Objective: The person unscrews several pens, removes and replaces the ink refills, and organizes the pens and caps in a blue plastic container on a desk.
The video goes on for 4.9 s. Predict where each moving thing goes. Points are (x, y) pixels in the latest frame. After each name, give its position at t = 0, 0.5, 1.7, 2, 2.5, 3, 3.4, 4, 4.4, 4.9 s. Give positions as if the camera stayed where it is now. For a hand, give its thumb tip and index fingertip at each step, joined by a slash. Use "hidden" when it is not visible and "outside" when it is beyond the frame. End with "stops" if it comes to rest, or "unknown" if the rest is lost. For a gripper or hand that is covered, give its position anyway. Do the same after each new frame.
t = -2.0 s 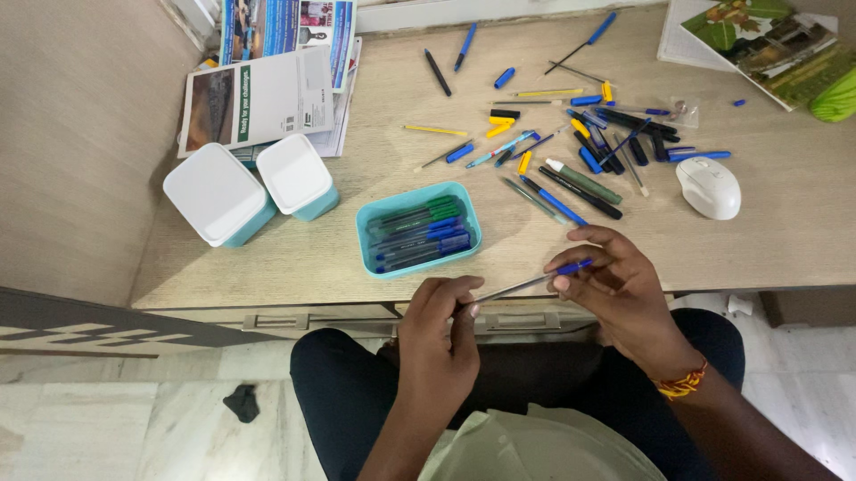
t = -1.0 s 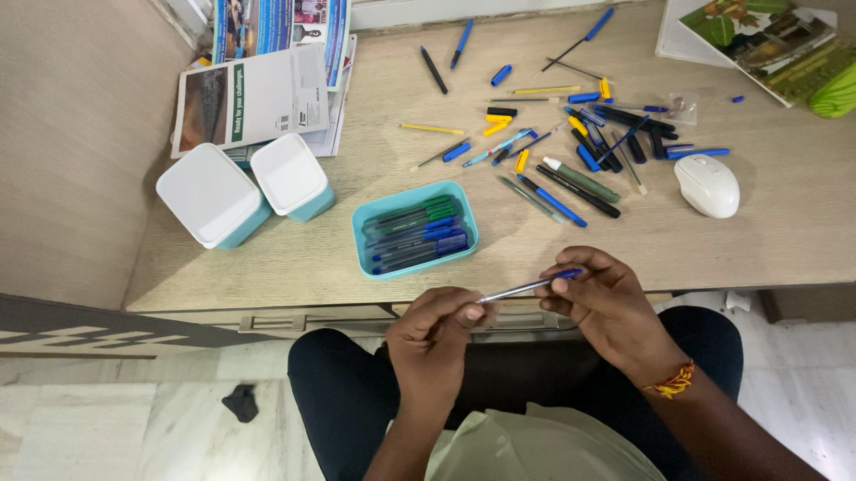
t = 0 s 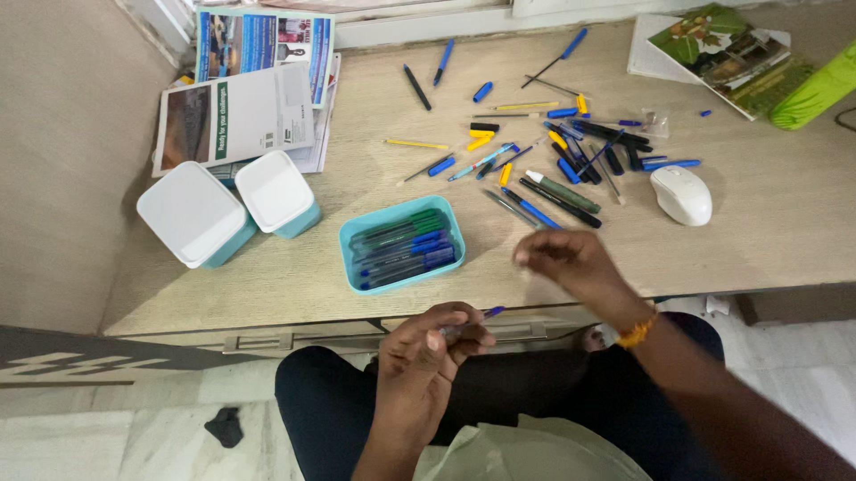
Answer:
clear pen with blue grip: (468, 322) (431, 331) (443, 314) (450, 314) (449, 319) (453, 321) (450, 320) (454, 321) stops
small blue pen end plug: (515, 148) (512, 149) (515, 286) (503, 305) (499, 307) (501, 309) (502, 310) (508, 312) (508, 313) (517, 315)
left hand: (434, 332)/(464, 316) (410, 340)/(426, 324) (473, 312)/(475, 291) (478, 318)/(489, 294) (480, 325)/(489, 295) (491, 328)/(496, 301) (485, 326)/(489, 298) (488, 330)/(492, 301) (491, 331)/(495, 304) (494, 334)/(498, 307)
right hand: (524, 263)/(518, 258) (520, 159)/(524, 152) (535, 293)/(529, 279) (523, 312)/(518, 296) (523, 308)/(514, 298) (520, 307)/(521, 300) (521, 318)/(515, 298) (521, 316)/(520, 304) (523, 322)/(522, 302) (521, 322)/(522, 310)

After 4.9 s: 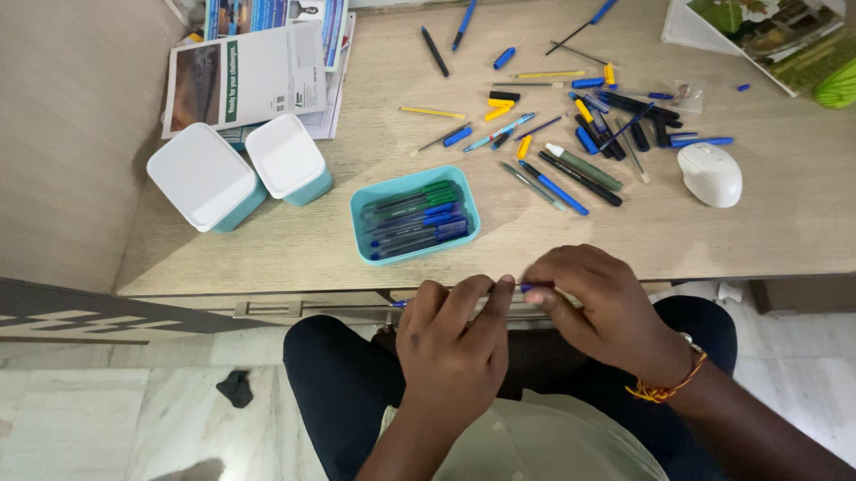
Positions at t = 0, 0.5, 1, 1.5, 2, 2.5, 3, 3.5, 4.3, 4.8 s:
clear pen with blue grip: (463, 295) (465, 297) (473, 295) (472, 287) (469, 274) (444, 271) (430, 272) (440, 272) (458, 270) (479, 274)
small blue pen end plug: (527, 287) (530, 292) (536, 289) hidden hidden hidden hidden hidden (426, 316) hidden
translucent blue pen cap: hidden hidden hidden hidden hidden hidden hidden hidden (597, 154) (548, 226)
left hand: (500, 308)/(506, 281) (507, 304)/(511, 284) (509, 305)/(514, 282) (518, 303)/(524, 282) (478, 282)/(485, 283) (449, 290)/(463, 283) (427, 291)/(433, 282) (432, 295)/(434, 289) (454, 289)/(454, 284) (467, 292)/(460, 281)
right hand: (529, 297)/(530, 285) (533, 302)/(532, 285) (535, 304)/(534, 282) (542, 288)/(542, 309) (527, 298)/(515, 325) (488, 317)/(486, 343) (602, 130)/(605, 121) (602, 113)/(604, 111) (601, 159)/(599, 137) (570, 228)/(560, 213)

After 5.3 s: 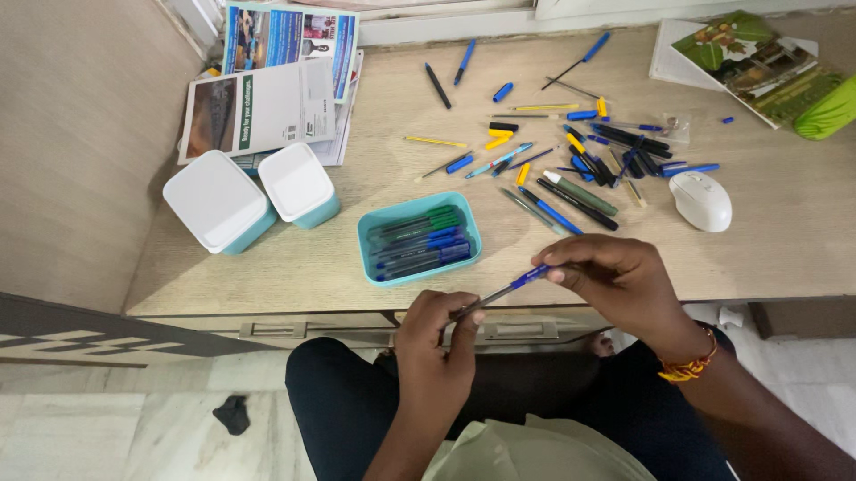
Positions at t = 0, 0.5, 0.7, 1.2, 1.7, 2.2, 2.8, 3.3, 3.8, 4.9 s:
clear pen with blue grip: (492, 297) (481, 309) (478, 308) (412, 236) (424, 231) (432, 240) (435, 237) hidden hidden hidden
translucent blue pen cap: (536, 273) (522, 299) (518, 297) (444, 226) (449, 226) (457, 236) (455, 233) hidden hidden hidden
left hand: (479, 311)/(476, 299) (467, 315)/(471, 306) (466, 315)/(472, 305) (398, 248)/(402, 242) (419, 250)/(420, 248) (417, 260)/(422, 264) (448, 261)/(438, 264) (451, 254)/(434, 255) (452, 261)/(444, 248) (452, 332)/(451, 309)
right hand: (554, 277)/(545, 260) (557, 299)/(542, 295) (549, 294)/(535, 293) (523, 245)/(524, 235) (524, 237)/(525, 230) (525, 240)/(526, 234) (525, 241)/(526, 235) (526, 240)/(528, 233) (531, 239)/(529, 233) (613, 137)/(614, 128)

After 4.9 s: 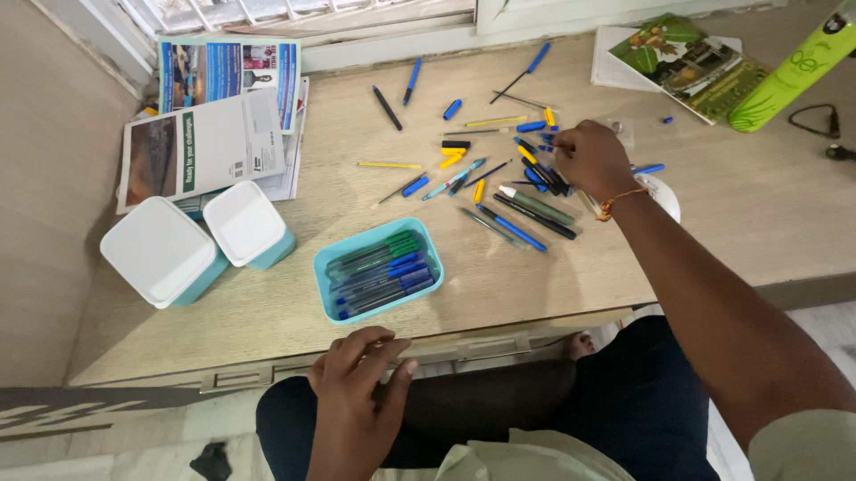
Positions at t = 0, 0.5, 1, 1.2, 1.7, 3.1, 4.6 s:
clear pen barrel with blue tip: hidden hidden (492, 242) (463, 300) (415, 320) (396, 331) (390, 348)
thin dark ink refill: (524, 102) (524, 102) (524, 102) (524, 102) (524, 102) (520, 101) (501, 335)
left hand: (409, 372)/(407, 348) (412, 370)/(406, 352) (437, 337)/(446, 321) (453, 318)/(469, 304) (414, 320)/(427, 315) (388, 335)/(405, 328) (403, 354)/(412, 337)
right hand: (556, 153)/(556, 145) (550, 152)/(547, 146) (502, 258)/(482, 248) (488, 341)/(471, 337) (499, 355)/(489, 350) (534, 126)/(527, 117) (541, 332)/(539, 324)

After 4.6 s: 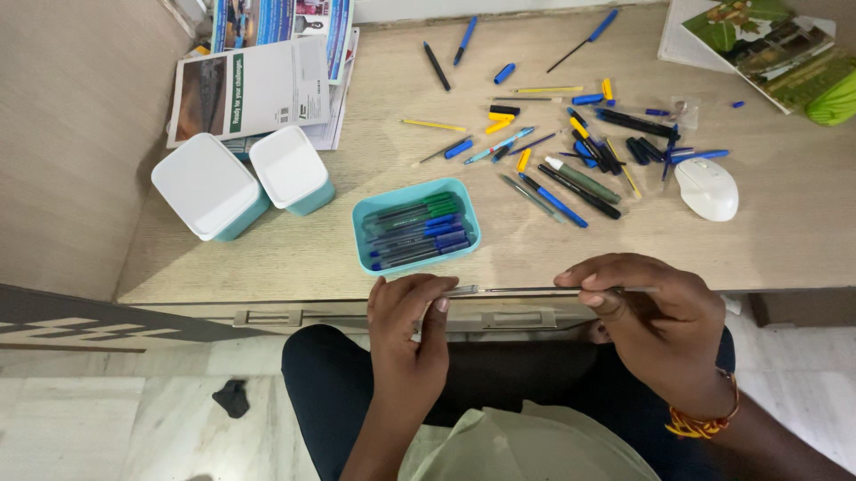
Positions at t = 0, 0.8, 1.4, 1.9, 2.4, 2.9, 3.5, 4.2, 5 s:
clear pen barrel with blue tip: (431, 293) (494, 315) (501, 319) (494, 321) (495, 313) (504, 310) (492, 309) stops
thin dark ink refill: (548, 289) (533, 300) (527, 304) hidden hidden hidden hidden hidden hidden
small blue pen end plug: (737, 104) (737, 104) (737, 104) (737, 104) (737, 104) hidden hidden (536, 293) (534, 294)
left hand: (443, 299)/(454, 284) (495, 320)/(508, 303) (498, 337)/(520, 285) (487, 341)/(520, 289) (490, 337)/(510, 276) (504, 327)/(521, 278) (505, 311)/(512, 281) (489, 322)/(508, 290) (493, 326)/(510, 294)
right hand: (590, 291)/(589, 282) (551, 292)/(528, 263) (520, 321)/(504, 262) (647, 188)/(649, 168) (761, 106)/(758, 94) (747, 138)/(740, 122) (641, 191)/(637, 186) (555, 298)/(545, 284) (556, 293)/(538, 289)

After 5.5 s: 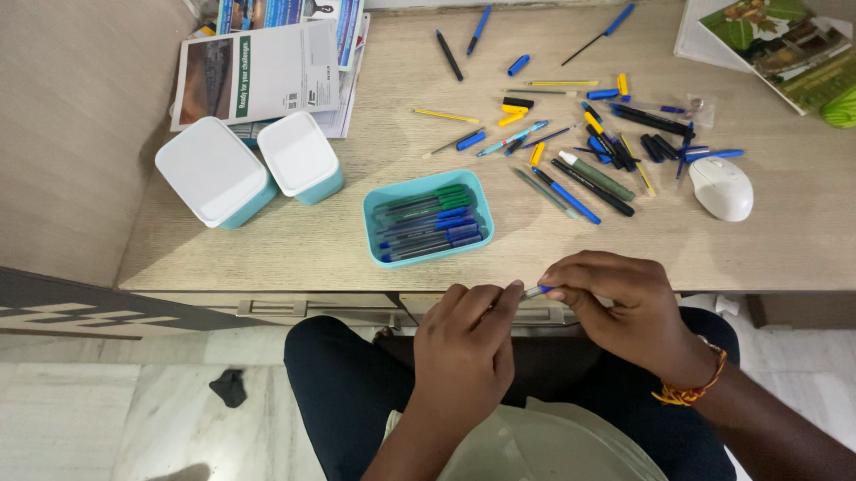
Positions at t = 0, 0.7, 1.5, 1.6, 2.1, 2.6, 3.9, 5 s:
right hand: (558, 290)/(550, 275) (564, 297)/(550, 297) (559, 299)/(549, 287) (559, 299)/(549, 287) (562, 303)/(549, 292) (554, 301)/(552, 285) (554, 299)/(555, 292) (542, 311)/(548, 303)

